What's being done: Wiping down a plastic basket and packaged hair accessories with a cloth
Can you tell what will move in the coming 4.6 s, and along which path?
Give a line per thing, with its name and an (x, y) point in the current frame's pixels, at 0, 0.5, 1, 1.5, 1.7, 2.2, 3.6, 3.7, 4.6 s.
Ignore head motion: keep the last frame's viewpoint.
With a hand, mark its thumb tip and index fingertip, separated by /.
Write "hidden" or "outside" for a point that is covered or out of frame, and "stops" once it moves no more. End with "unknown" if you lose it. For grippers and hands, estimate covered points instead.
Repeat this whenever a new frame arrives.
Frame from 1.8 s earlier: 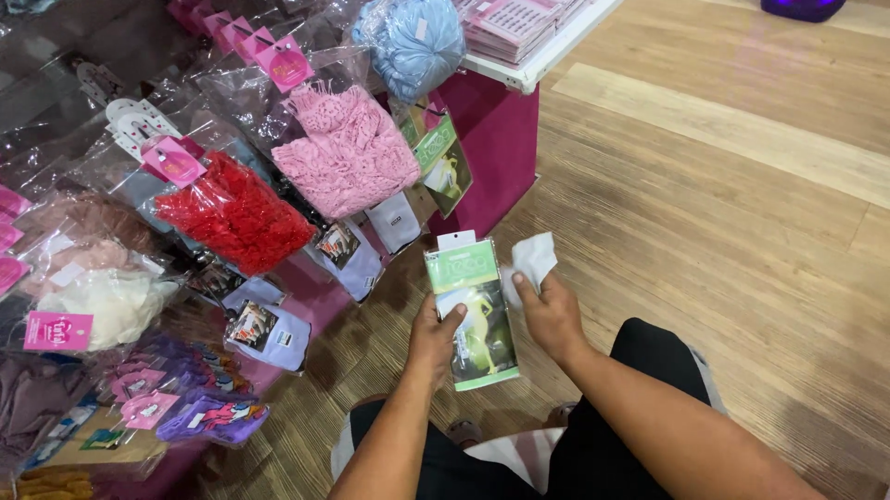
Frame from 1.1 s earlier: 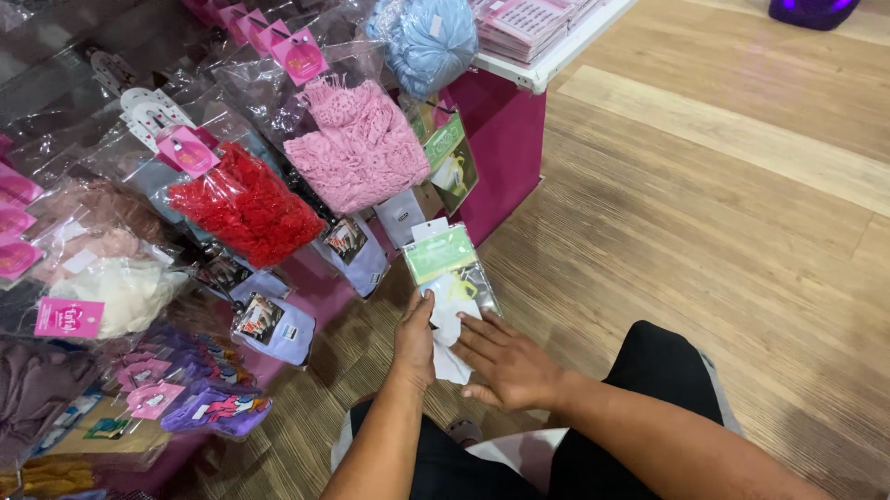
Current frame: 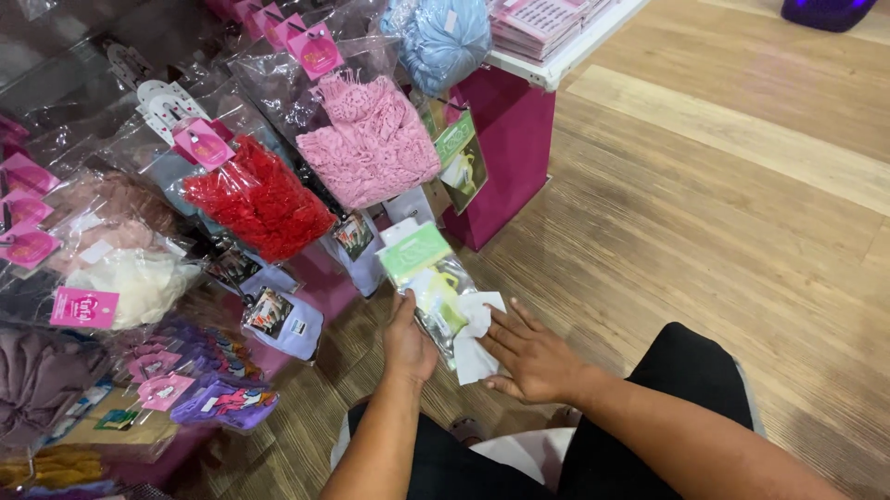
green stockings package: (437, 292) (498, 328) (490, 312) (489, 331) (473, 320) (440, 299) (485, 275) (494, 294) (514, 320)
white wiping cloth: (477, 335) (480, 310) (470, 334) (495, 293) (481, 306) (464, 342) (499, 290) (519, 286) (554, 262)
left hand: (406, 292)/(411, 275) (462, 296)/(495, 306) (455, 299)/(486, 306) (478, 321)/(478, 289) (454, 309)/(452, 284) (419, 297)/(412, 283) (478, 302)/(482, 280) (482, 304)/(480, 284) (502, 321)/(497, 313)
right hand: (485, 386)/(479, 338) (479, 362)/(479, 311) (476, 388)/(471, 334) (497, 336)/(501, 287) (491, 356)/(490, 304) (479, 379)/(467, 356) (489, 330)/(492, 287) (512, 314)/(505, 294) (520, 275)/(533, 274)

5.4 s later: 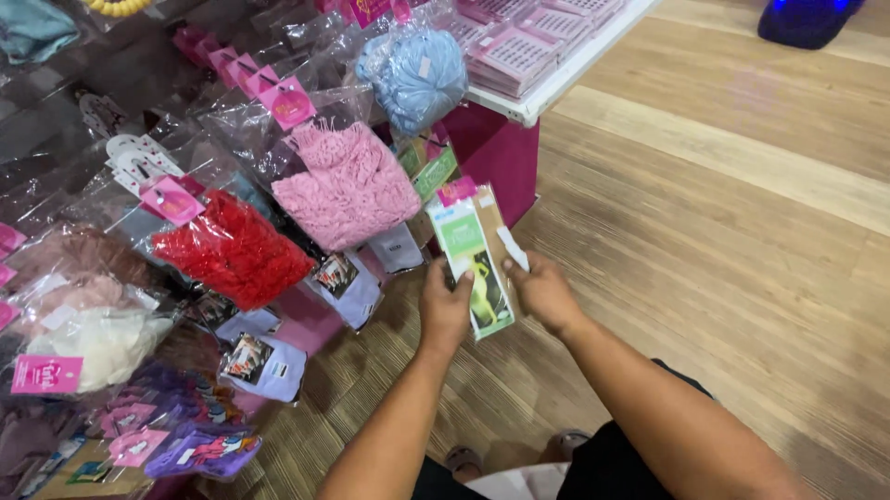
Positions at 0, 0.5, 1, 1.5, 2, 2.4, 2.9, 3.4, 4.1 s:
green stockings package: (474, 261) (476, 220) (478, 209) (476, 212) (474, 215) (463, 204) (448, 189) stops
white wiping cloth: (513, 249) (505, 211) (507, 202) (503, 205) (502, 206) (509, 203) (473, 231) (449, 232) (459, 249)
packaged white socks: (395, 249) (395, 249) (395, 249) (395, 249) (395, 249) (395, 249) (395, 249) (409, 252) (424, 254)
left hand: (470, 271)/(457, 260) (464, 219)/(431, 171) (467, 208)/(442, 163) (464, 207)/(443, 161) (466, 205)/(441, 163) (459, 213)/(434, 172) (419, 269)/(388, 256) (393, 248)/(370, 243) (405, 244)/(382, 220)
right hand: (495, 262)/(496, 278) (505, 223)/(502, 229) (504, 214)/(502, 224) (502, 216)/(498, 223) (499, 217)/(498, 224) (517, 211)/(516, 221) (486, 231)/(482, 238) (459, 240)/(459, 256) (469, 244)/(473, 262)

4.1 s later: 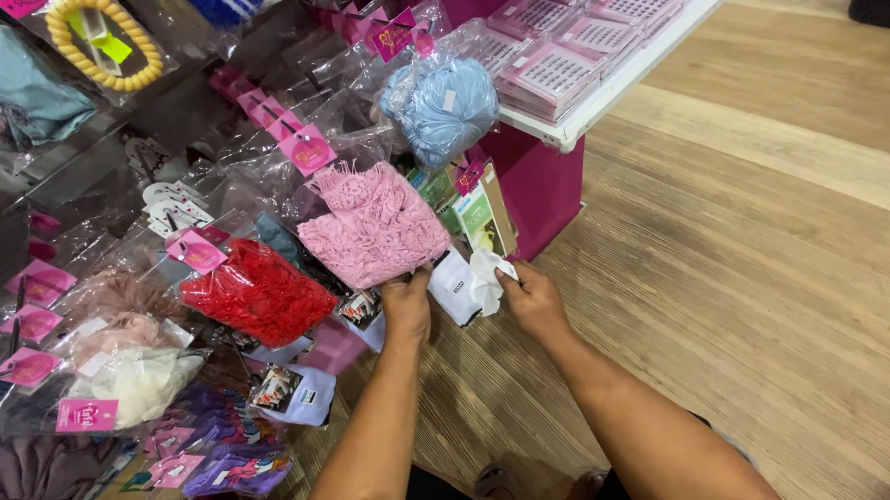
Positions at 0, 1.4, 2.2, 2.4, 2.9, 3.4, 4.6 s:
white wiping cloth: (488, 278) (511, 262) (506, 335) (487, 380) (449, 421) (475, 383) (484, 372)
packaged white socks: (452, 282) (482, 320) (495, 398) (467, 371) (441, 365) (450, 370) (469, 393)
left hand: (434, 268)/(412, 243) (464, 301)/(446, 273) (486, 377)/(482, 357) (465, 372)/(466, 363) (439, 373)/(443, 363) (452, 372)/(478, 364) (463, 378)/(476, 372)
right hand: (499, 273)/(504, 291) (533, 262)/(522, 274) (524, 344)/(513, 319) (502, 403)/(480, 377) (459, 467)/(443, 440) (486, 431)/(467, 405) (494, 419)/(470, 386)

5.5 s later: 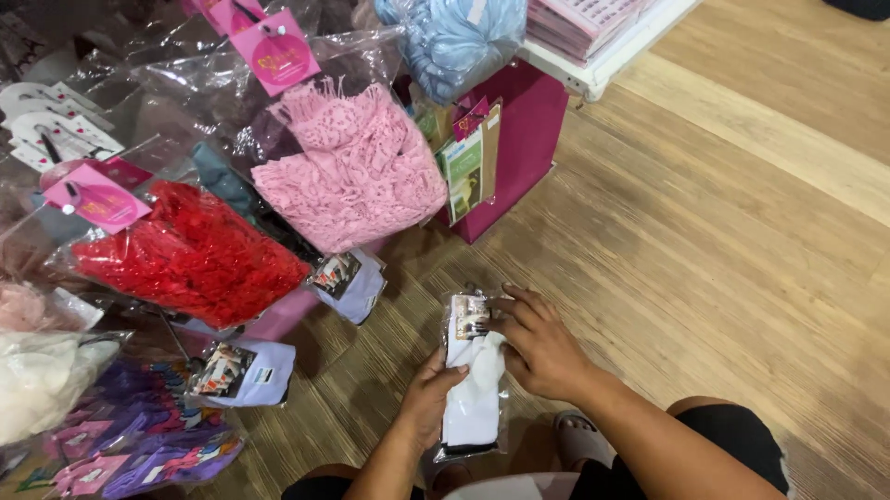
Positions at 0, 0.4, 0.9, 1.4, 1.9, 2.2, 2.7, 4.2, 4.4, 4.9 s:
white wiping cloth: (485, 358) (480, 347) (477, 353) (463, 341) (468, 338) (476, 324) (443, 385) (452, 371) (481, 330) (452, 366)
packaged white socks: (471, 375) (468, 371) (468, 373) (454, 365) (455, 367) (460, 367) (451, 343) (445, 347) (483, 378) (451, 356)
left hand: (466, 369)/(469, 341) (450, 358)/(448, 337) (460, 355)/(463, 337) (432, 343)/(415, 338) (431, 342)/(434, 324) (416, 337)/(455, 335) (401, 343)/(453, 332) (389, 361)/(439, 337) (433, 381)/(471, 341) (384, 367)/(435, 335)
right hand: (505, 348)/(485, 325) (511, 335)/(508, 320) (486, 357)/(490, 349) (489, 365)/(496, 364) (496, 363)/(494, 349) (496, 364)/(494, 352) (454, 471)/(429, 400) (446, 483)/(434, 382) (470, 422)/(469, 331) (449, 475)/(437, 378)

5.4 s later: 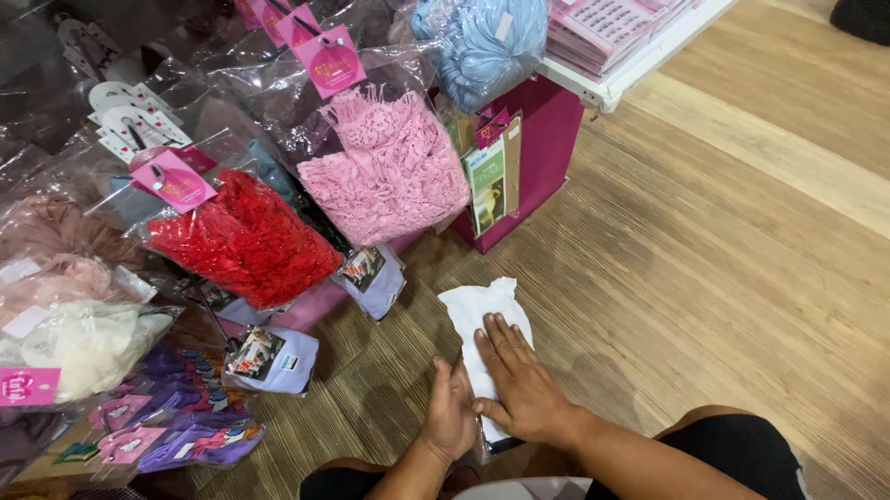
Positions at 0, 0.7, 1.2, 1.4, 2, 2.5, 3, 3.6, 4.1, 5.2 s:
white wiping cloth: (487, 331) (472, 355) (542, 399) (531, 406) (538, 370) (499, 356) (502, 377) (503, 356) (516, 345) (533, 365)
packaged white socks: (487, 372) (465, 359) (521, 358) (495, 352) (470, 351) (493, 390) (482, 364) (478, 357) (507, 352) (513, 407)
left hand: (436, 359)/(486, 331) (402, 352)/(455, 322) (472, 334)/(496, 339) (450, 338)/(464, 329) (441, 347)/(449, 333) (460, 363)/(498, 338) (441, 361)/(489, 345) (444, 373)/(485, 336) (505, 421)/(510, 353) (487, 369)/(476, 355)
right hand: (476, 408)/(477, 334) (500, 441)/(463, 363) (541, 367)/(548, 353) (531, 374)/(537, 358) (519, 420)/(507, 378) (484, 425)/(481, 366) (476, 451)/(466, 389) (497, 419)/(489, 367) (514, 397)/(516, 339) (511, 384)/(513, 372)

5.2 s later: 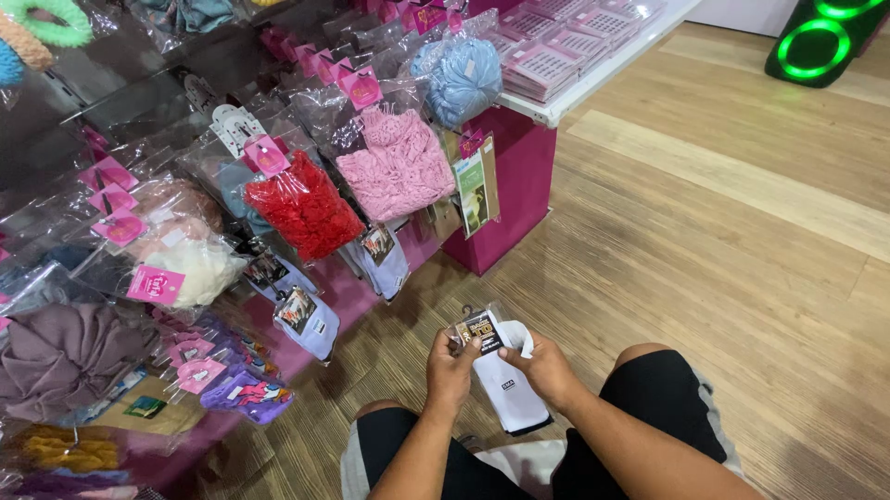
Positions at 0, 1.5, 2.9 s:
white wiping cloth: (516, 335) (487, 233) (455, 218)
packaged white socks: (502, 372) (468, 263) (443, 248)
left hand: (478, 340)/(469, 332) (382, 216)/(390, 216) (369, 228)/(379, 234)
right hand: (498, 351)/(500, 343) (470, 239)/(466, 229) (449, 221)/(445, 219)

